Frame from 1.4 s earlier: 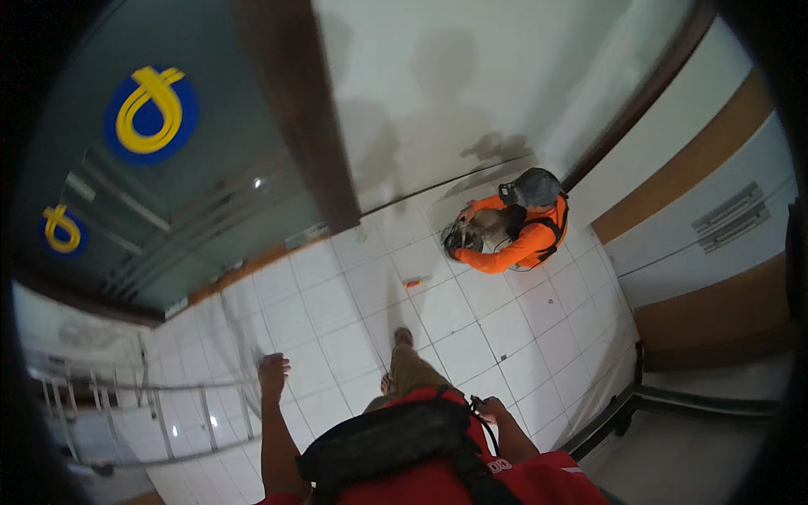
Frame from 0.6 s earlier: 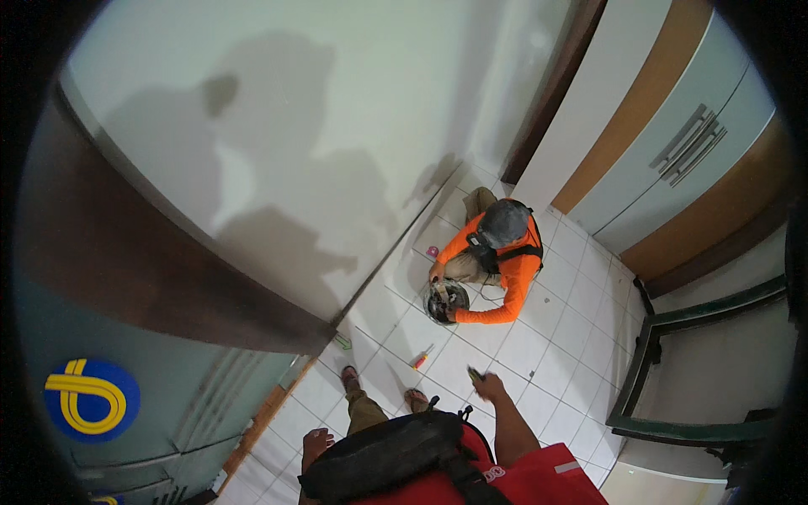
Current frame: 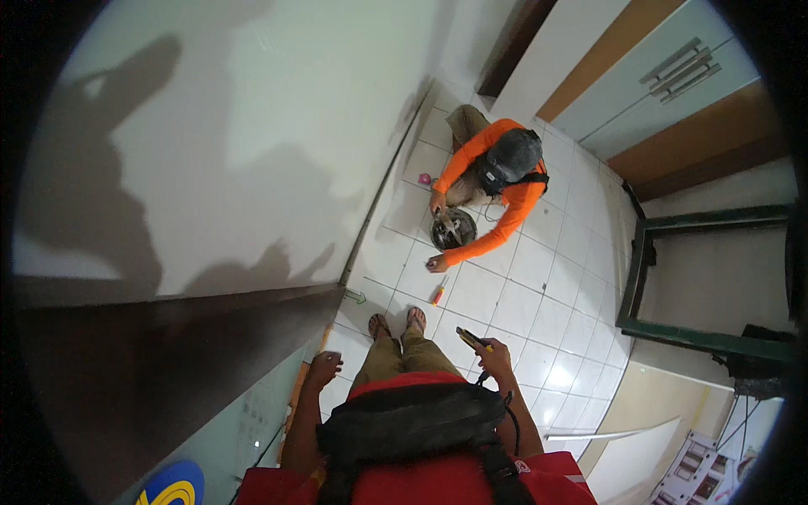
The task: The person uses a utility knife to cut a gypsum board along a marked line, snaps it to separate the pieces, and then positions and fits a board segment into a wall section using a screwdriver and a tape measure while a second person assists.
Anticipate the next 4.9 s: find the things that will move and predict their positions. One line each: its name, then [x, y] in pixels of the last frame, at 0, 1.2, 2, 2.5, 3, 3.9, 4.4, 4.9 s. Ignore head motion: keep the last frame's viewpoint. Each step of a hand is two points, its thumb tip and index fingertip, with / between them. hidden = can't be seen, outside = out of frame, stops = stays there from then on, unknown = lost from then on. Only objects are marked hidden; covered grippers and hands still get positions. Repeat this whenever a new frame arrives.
yellow and black utility knife: [471, 340] [470, 292] [457, 283] [458, 275] stops
red and yellow screwdriver: [439, 293] [439, 293] [438, 292] [437, 291] [433, 278] [431, 270] stops
left hand: [339, 355]/[340, 358] [452, 389]/[446, 397] [400, 303]/[392, 294] [387, 314]/[377, 310] [389, 324]/[378, 314] [358, 297]/[349, 297] [351, 289]/[346, 289] [348, 293]/[347, 297]
right hand: [476, 345]/[479, 344] [470, 292]/[476, 293] [455, 271]/[460, 266] [434, 288]/[442, 278] [429, 268]/[432, 261] [403, 278]/[403, 274] [416, 282]/[417, 278] [414, 282]/[414, 279]

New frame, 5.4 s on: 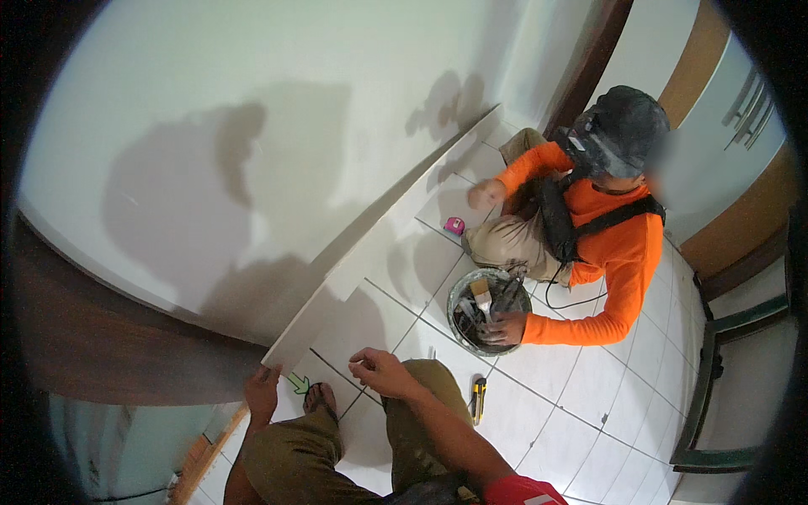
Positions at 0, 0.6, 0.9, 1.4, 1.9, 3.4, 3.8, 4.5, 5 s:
long white gypsum board strip: [383, 232] [361, 227] [351, 244] [352, 254] [337, 257] [327, 203] [323, 211] [307, 246] [307, 248]
left hand: [276, 369]/[275, 377] [245, 348]/[236, 346] [259, 358]/[249, 360] [257, 348]/[252, 343] [233, 347]/[225, 330] [187, 311]/[189, 287] [195, 313]/[198, 292] [212, 319]/[215, 294] [215, 302]/[240, 277]
right hand: [351, 365]/[353, 361] [329, 307]/[338, 306] [340, 244]/[349, 256] [353, 219]/[355, 238] [339, 204]/[340, 225] [291, 200]/[331, 208] [295, 204]/[323, 207] [298, 213]/[337, 216] [295, 211]/[336, 211]

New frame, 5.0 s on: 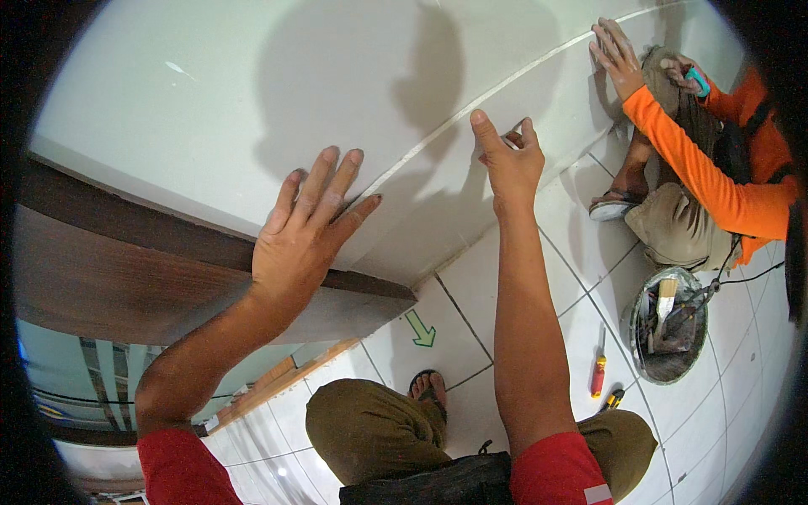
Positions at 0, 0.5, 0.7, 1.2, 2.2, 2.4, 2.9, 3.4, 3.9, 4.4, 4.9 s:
long white gypsum board strip: [477, 170] [480, 175] [472, 181] [494, 158] [461, 167] [462, 169] [462, 175] [463, 174] [467, 173] [461, 175] [485, 166]
left hand: [328, 231]/[375, 199] [314, 222]/[370, 190] [315, 222]/[370, 190] [317, 229]/[368, 193] [322, 231]/[354, 193] [322, 229]/[360, 193] [314, 228]/[365, 196] [306, 231]/[366, 197] [305, 234]/[363, 197] [314, 233]/[364, 196] [308, 236]/[350, 195]
right hand: [474, 115]/[526, 129] [475, 127]/[522, 132] [473, 129]/[522, 132] [470, 128]/[521, 134] [465, 164]/[528, 132] [465, 166]/[527, 132] [462, 165]/[525, 133] [462, 166]/[526, 133] [474, 297]/[475, 303] [531, 197]/[542, 201] [507, 111]/[510, 139]

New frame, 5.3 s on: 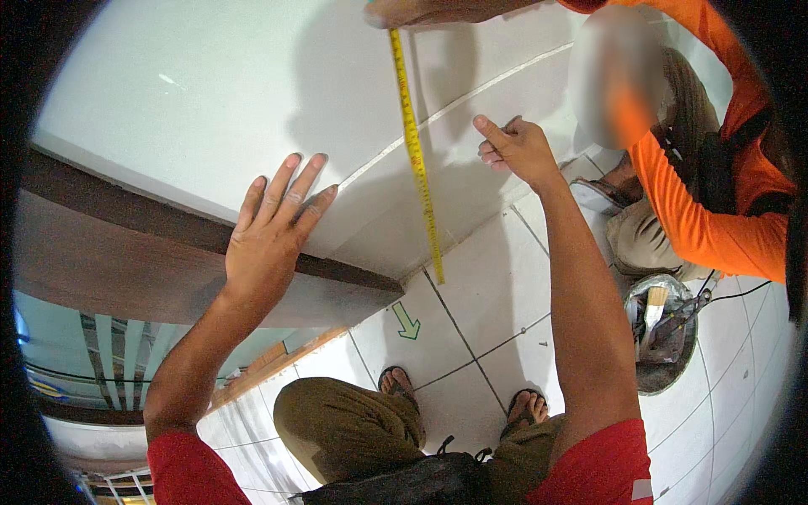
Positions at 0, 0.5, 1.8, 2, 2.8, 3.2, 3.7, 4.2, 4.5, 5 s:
left hand: [284, 227]/[330, 191] [285, 231]/[330, 192] [290, 229]/[335, 197] [296, 229]/[338, 200] [304, 233]/[343, 204] [306, 232]/[346, 203] stops
right hand: [477, 119]/[495, 141] [478, 117]/[496, 141] [470, 96]/[481, 139] [471, 101]/[482, 143] [473, 105]/[486, 144] stops

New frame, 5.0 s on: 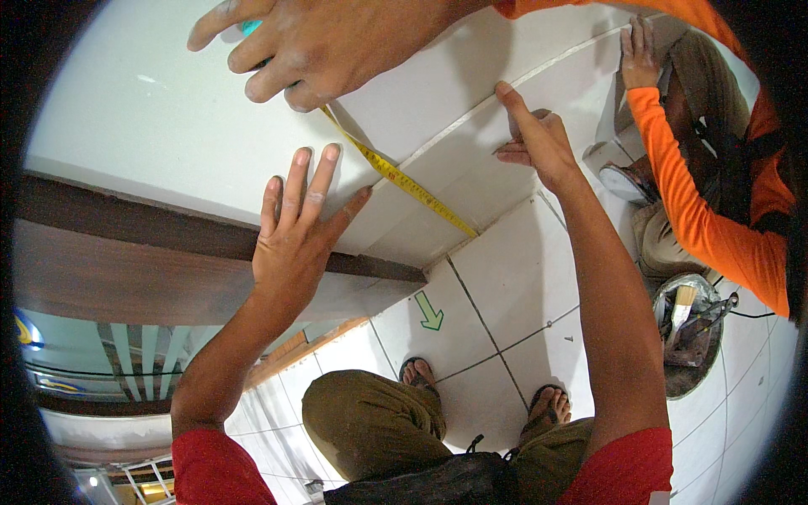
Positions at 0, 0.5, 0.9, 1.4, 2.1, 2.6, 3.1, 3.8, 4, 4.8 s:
red and yellow screwdriver: hidden hidden [595, 366] [595, 366] [595, 366] [595, 366] [595, 366] [595, 366] [592, 375] [449, 328]
long white gypsum board strip: [482, 154] [493, 154] [494, 148] [494, 146] [495, 143] [475, 177] [489, 175] [484, 172] stops
left hand: [323, 225]/[369, 193] [327, 229]/[376, 195] [321, 230]/[372, 193] [320, 231]/[365, 192] [330, 226]/[372, 193] [306, 216]/[364, 183] [299, 213]/[358, 181] [298, 220]/[356, 185] [299, 223]/[353, 183] [339, 255]/[361, 227]
right hand: [501, 89]/[511, 132] [509, 123]/[522, 138] [452, 140]/[472, 168] [434, 137]/[470, 166] [432, 137]/[473, 166] [578, 345]/[590, 347] [569, 350]/[572, 341] [613, 321]/[616, 317] [611, 331]/[613, 328] [455, 303]/[454, 300]

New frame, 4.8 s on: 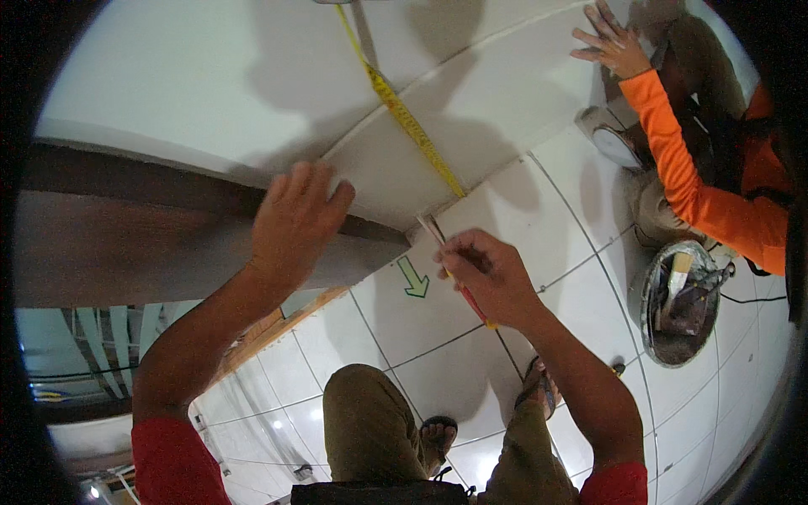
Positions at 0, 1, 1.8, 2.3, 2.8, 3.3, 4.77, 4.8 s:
red and yellow screwdriver: [460, 280] [380, 218] [383, 215] [385, 209] [401, 235] [400, 234] [213, 311] [209, 312]
long white gypsum board strip: [486, 114] [473, 109] [479, 105] [473, 118] [471, 126] [470, 126] [459, 123] [460, 122]
small black screw: hidden hidden [422, 165] [428, 152] [373, 180] [377, 174] [393, 177] [394, 176]
left hand: [320, 210]/[346, 176] [373, 245]/[357, 231] [374, 241]/[356, 224] [375, 237]/[360, 217] [367, 254]/[346, 208] [361, 253]/[344, 204] [384, 171]/[399, 171] [385, 171]/[398, 170]
right hand: [452, 261]/[450, 259] [430, 158]/[421, 156] [426, 163]/[412, 163] [379, 226]/[381, 206] [410, 253]/[412, 226] [409, 248]/[411, 223] [406, 234]/[421, 232] [406, 237]/[421, 233]

